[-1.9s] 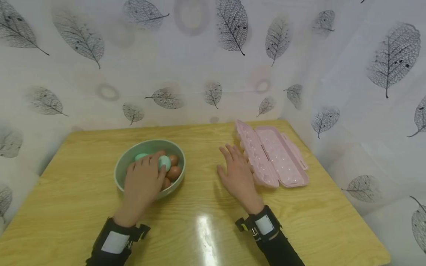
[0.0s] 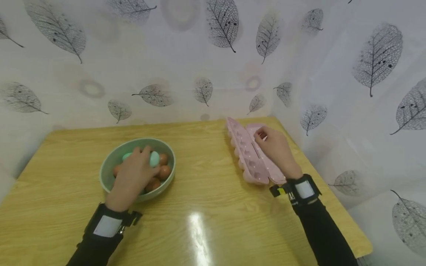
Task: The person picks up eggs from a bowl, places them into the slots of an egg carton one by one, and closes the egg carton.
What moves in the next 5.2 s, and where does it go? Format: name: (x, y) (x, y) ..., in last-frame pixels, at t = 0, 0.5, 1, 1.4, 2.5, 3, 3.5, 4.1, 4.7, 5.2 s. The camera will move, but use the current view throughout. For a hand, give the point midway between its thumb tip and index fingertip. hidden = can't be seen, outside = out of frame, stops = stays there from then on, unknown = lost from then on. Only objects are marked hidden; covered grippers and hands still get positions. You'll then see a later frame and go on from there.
pink egg carton: (258, 153) (258, 153) (259, 153) (257, 153) (236, 164) (234, 165) (234, 165) (233, 166) (235, 166) (237, 167)
mint green egg: (154, 159) (152, 160) (149, 160) (147, 160) (149, 160) (150, 160) (153, 160) (186, 149) (206, 135) (205, 137)
left hand: (155, 162) (155, 160) (153, 161) (152, 161) (151, 161) (152, 161) (157, 160) (188, 150) (206, 131) (207, 134)
right hand: (255, 136) (269, 126) (271, 132) (272, 132) (252, 128) stops

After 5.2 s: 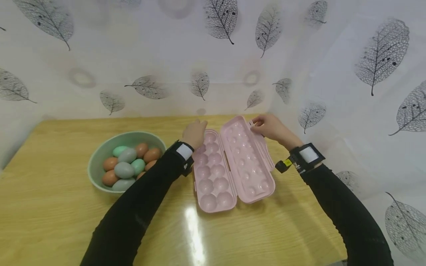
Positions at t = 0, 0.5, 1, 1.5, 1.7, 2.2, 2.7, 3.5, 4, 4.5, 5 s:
gray egg: (124, 170) (124, 170) (124, 170) hidden hidden hidden (126, 167) (130, 157) (169, 140) (195, 132) (213, 134)
left hand: (203, 130) (201, 134) (184, 136) (136, 161) (132, 167) (132, 171) (128, 170) (133, 158) (171, 143) (197, 134) (213, 133)

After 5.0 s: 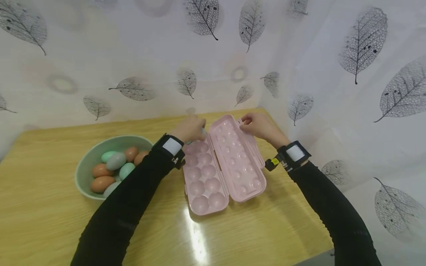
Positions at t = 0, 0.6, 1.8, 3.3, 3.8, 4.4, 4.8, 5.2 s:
gray egg: (116, 160) (116, 160) hidden (124, 157) (130, 152) (157, 142) (166, 139) (179, 141)
left hand: (202, 132) (202, 134) (153, 139) (123, 159) (131, 153) (155, 143) (165, 141) (178, 143)

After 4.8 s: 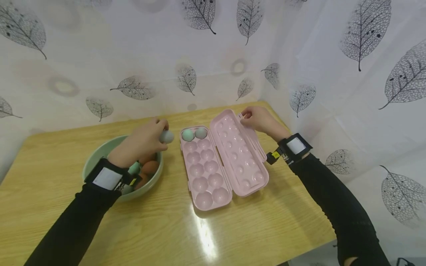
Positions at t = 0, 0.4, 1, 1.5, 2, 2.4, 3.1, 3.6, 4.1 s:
gray egg: (167, 137) (181, 138) (191, 145) stops
left hand: (167, 138) (180, 140) (195, 142) (195, 144) (194, 143) (176, 140) (140, 143) (141, 155) (140, 166)

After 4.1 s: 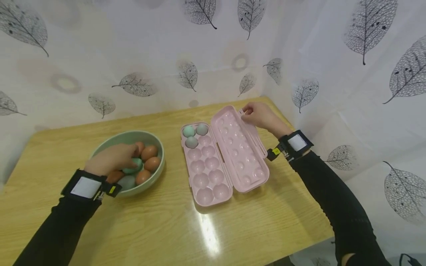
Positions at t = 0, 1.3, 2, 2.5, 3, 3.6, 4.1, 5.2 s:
mint green egg: (132, 166) (138, 147) (156, 140) (182, 133) (197, 134) (205, 136) (208, 140) (205, 140)
left hand: (142, 162) (143, 150) (159, 141) (184, 136) (198, 135) (206, 136) (209, 136) (190, 134)

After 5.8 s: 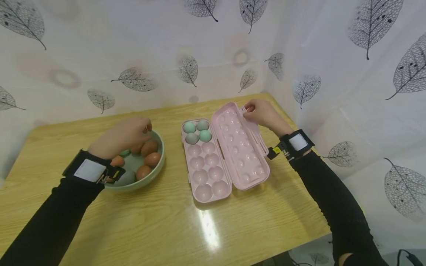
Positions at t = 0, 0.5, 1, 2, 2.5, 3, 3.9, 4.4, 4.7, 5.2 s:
brown egg: (149, 148) (150, 148) (151, 147) (149, 142) (148, 138) (151, 133) (183, 142) (192, 147) (193, 150) (193, 152)
left hand: (148, 137) (149, 148) (149, 147) (151, 145) (149, 140) (154, 135) (184, 143) (194, 148) (195, 150) (194, 152)

